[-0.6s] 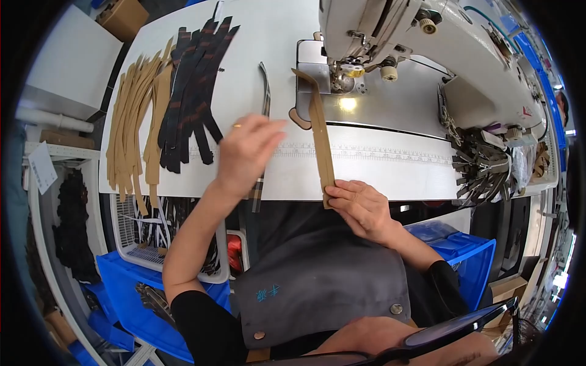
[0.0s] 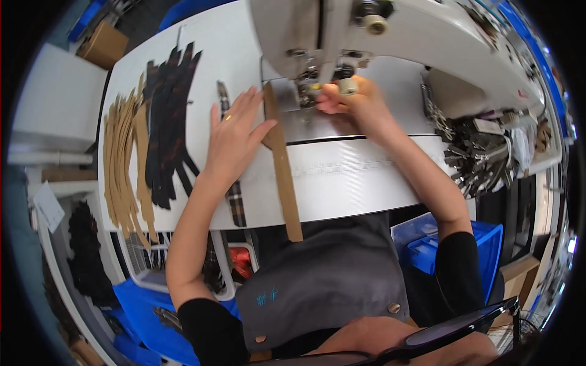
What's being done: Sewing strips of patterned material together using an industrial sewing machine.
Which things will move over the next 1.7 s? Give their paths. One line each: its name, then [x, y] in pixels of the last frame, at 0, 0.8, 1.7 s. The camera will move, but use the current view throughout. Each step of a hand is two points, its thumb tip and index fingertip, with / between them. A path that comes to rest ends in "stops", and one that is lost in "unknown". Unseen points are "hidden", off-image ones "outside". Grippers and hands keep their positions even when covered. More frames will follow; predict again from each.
left hand: [269, 125]/[255, 93] [280, 141]/[283, 118] [336, 169]/[344, 153]
right hand: [324, 86]/[321, 93] [486, 153]/[486, 145] [477, 158]/[477, 146]

